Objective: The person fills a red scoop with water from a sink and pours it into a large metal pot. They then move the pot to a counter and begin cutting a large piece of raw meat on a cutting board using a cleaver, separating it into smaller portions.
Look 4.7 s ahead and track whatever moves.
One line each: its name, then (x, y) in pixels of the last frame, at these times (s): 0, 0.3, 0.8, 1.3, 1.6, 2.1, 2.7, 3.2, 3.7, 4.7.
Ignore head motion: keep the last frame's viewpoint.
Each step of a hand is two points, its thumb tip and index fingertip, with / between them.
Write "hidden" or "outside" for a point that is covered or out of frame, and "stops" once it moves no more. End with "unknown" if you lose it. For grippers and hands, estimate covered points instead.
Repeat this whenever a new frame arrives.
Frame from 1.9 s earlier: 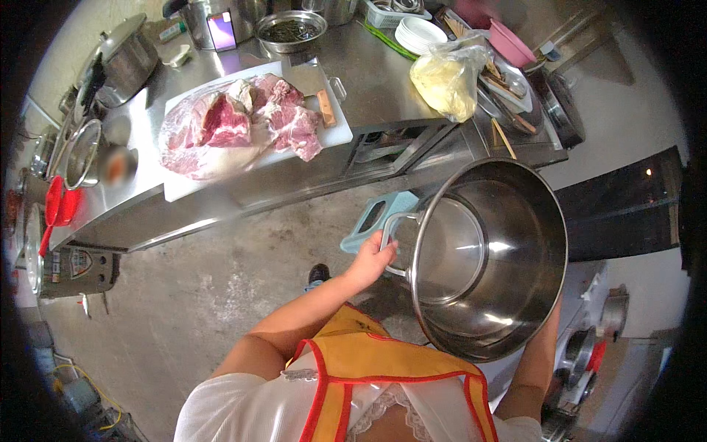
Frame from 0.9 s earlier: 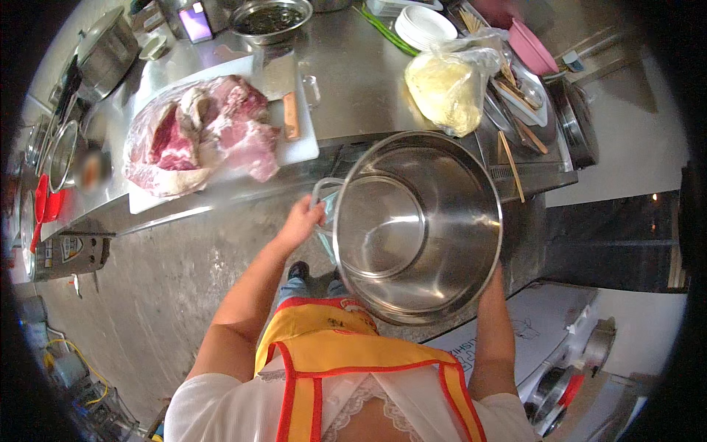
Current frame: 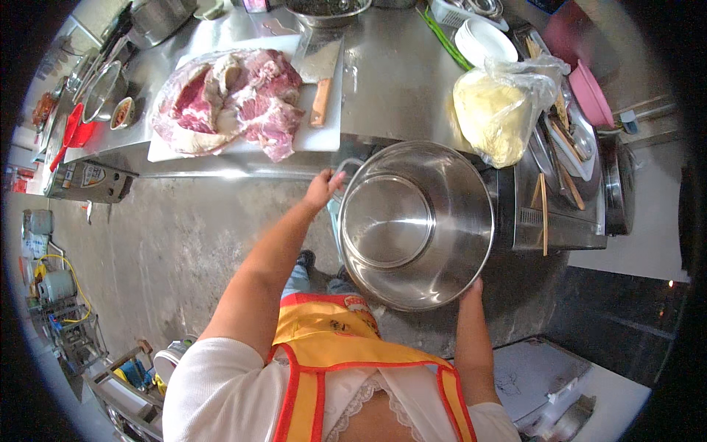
small dark red chunk of meat: (197, 102) (197, 102) (197, 102) (197, 102) (197, 102) (197, 102) (221, 106) (228, 87) (408, 234) hidden
left hand: (341, 176)/(338, 183) (342, 190)/(344, 195) (350, 193)/(349, 197) (337, 196)/(338, 201) (287, 228)/(291, 229) (190, 119)/(173, 97) (203, 86)/(206, 78) (206, 60)/(226, 46) (420, 219)/(419, 195) (173, 180)/(169, 161)
right hand: (475, 262)/(464, 256) (479, 262)/(467, 258) (483, 257)/(470, 254) (471, 262)/(462, 259) (498, 269)/(501, 264) (326, 143)/(328, 132) (299, 212)/(298, 209) (305, 246)/(305, 239) (336, 301)/(340, 295) (340, 123)/(352, 106)

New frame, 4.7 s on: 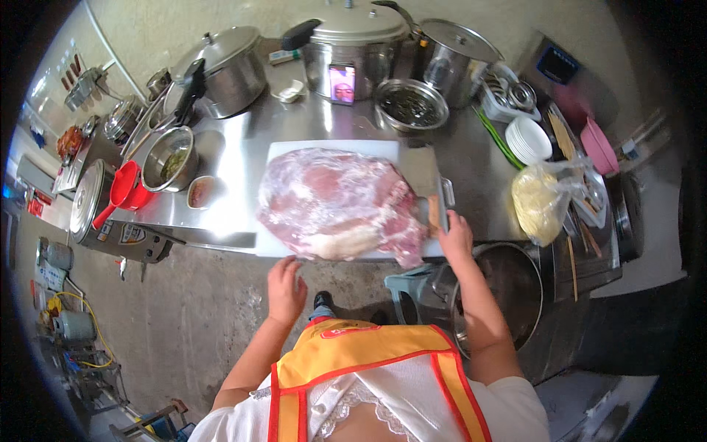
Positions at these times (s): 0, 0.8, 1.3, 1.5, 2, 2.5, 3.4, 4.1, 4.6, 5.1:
cleaver with wooden handle: (422, 180) (475, 188) (512, 251) (501, 254) (477, 255) (487, 253) (412, 224) (420, 249) (443, 249) (453, 270)
left hand: (298, 281)/(298, 264) (382, 255)/(400, 237) (415, 221)/(417, 209) (414, 208)/(415, 194) (382, 220)/(389, 188) (356, 207)/(364, 181) (344, 238)/(342, 210) (280, 202)/(266, 187) (341, 269)/(353, 244) (373, 237)/(384, 210)
right hand: (442, 230)/(449, 215) (478, 249)/(485, 243) (487, 310)/(496, 305) (482, 316)/(488, 316) (465, 316)/(472, 312) (476, 312)/(484, 315) (418, 291)/(428, 284) (414, 316)/(419, 313) (414, 304)/(419, 300) (414, 319)/(421, 315)

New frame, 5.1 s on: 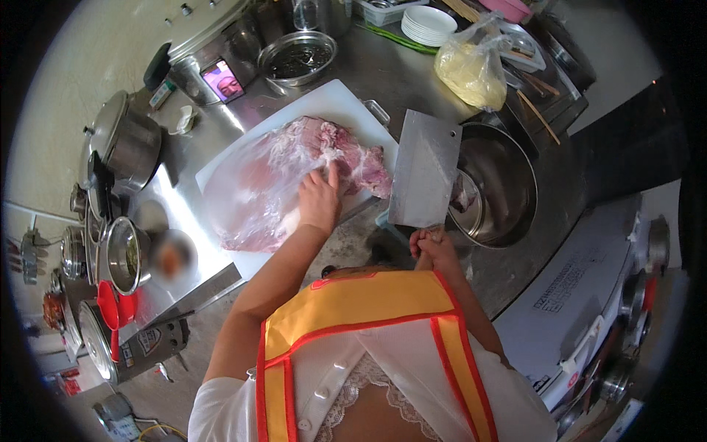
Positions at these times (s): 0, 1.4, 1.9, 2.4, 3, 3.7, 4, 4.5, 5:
cleaver with wooden handle: (425, 177) (409, 177) (381, 170) (357, 175) (361, 167) (412, 151) (429, 156) (429, 150) (389, 160)
left hand: (333, 194)/(327, 164) (338, 209)/(324, 182) (339, 216)/(317, 185) (340, 210)/(316, 187) (339, 211)/(315, 188) (354, 196)/(341, 153) (343, 188)/(341, 153) (292, 202)/(282, 172) (232, 215)/(209, 206)
right hand: (420, 244)/(423, 237) (425, 238)/(425, 232) (419, 224)/(427, 219) (402, 219)/(412, 216) (408, 210)/(421, 209) (440, 210)/(449, 206) (451, 214)/(457, 208) (445, 207)/(449, 207) (400, 226)/(399, 220)

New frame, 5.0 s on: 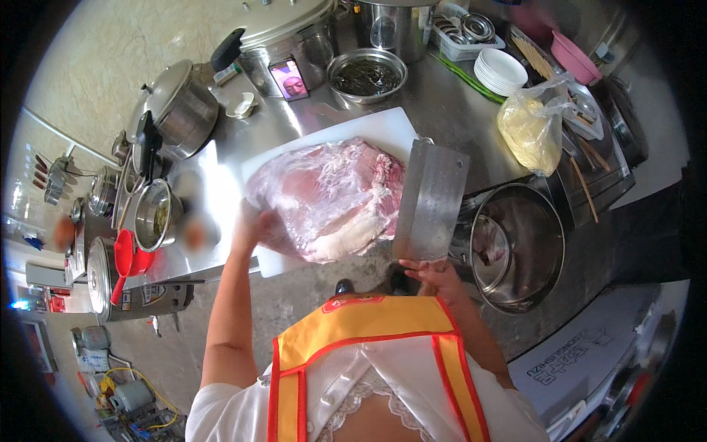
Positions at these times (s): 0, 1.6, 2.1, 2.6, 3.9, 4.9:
cleaver with wooden handle: (430, 206) (414, 187) (396, 143) (410, 155) (355, 253) (332, 263)
left hand: (269, 213)/(249, 198) (270, 195)/(266, 189) (264, 220)/(261, 216) (264, 208)/(259, 203) (283, 182)/(281, 176) (263, 221)/(253, 202)
right hand: (422, 271)/(423, 265) (390, 236)/(394, 229) (385, 191)/(388, 182) (391, 202)/(394, 196) (321, 308)/(326, 305) (324, 327)/(334, 328)

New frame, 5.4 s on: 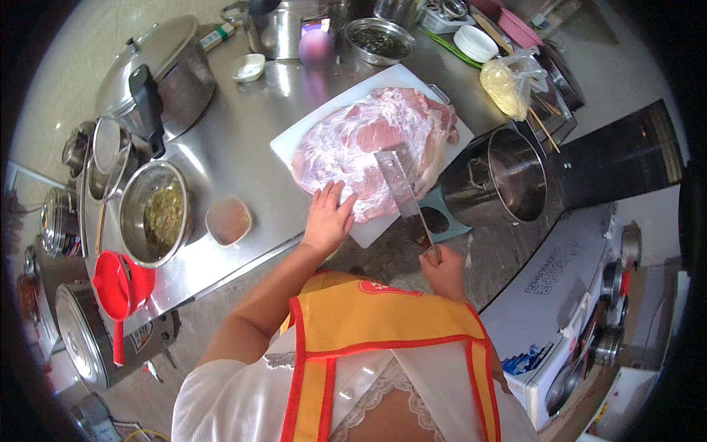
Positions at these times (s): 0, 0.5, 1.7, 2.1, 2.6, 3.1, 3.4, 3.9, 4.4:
cleaver with wooden handle: (403, 197) (405, 191) (380, 171) (359, 155) (325, 133) (334, 126) (316, 117) (311, 101) (331, 127)
right hand: (421, 259)/(429, 255) (415, 253)/(424, 255) (409, 220)/(419, 210) (391, 195)/(400, 186) (350, 166)/(360, 156) (361, 158)/(370, 145) (340, 146)/(350, 136) (331, 129)/(341, 122) (359, 157)/(367, 147)

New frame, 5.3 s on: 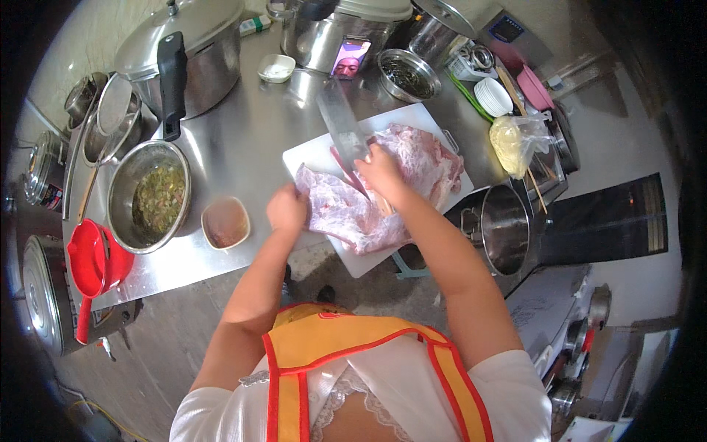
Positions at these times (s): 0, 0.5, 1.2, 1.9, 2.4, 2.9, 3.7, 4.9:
large slab of raw meat: (398, 179) (407, 178) (411, 175) (413, 175) (420, 176) (419, 175) (415, 181) (428, 189)
cleaver with wooden handle: (344, 126) (397, 204) (374, 199) (378, 209) (355, 179) (355, 177) (392, 226) (452, 284)
pale pink cut of meat: (337, 210) (337, 208) (335, 206) (336, 207) (332, 205) (334, 205) (333, 208) (347, 117)
left hand: (305, 192)/(294, 195) (361, 243)/(356, 218) (356, 246)/(352, 221) (352, 248)/(349, 225) (350, 247)/(347, 224) (348, 245)/(346, 223) (339, 242)/(336, 222) (334, 76)/(332, 53)
right hand: (355, 160)/(364, 154) (421, 251)/(431, 245) (398, 241)/(406, 234) (396, 250)/(401, 243) (381, 219)/(381, 213) (382, 213)/(381, 211) (416, 268)/(420, 264) (446, 321)/(451, 319)

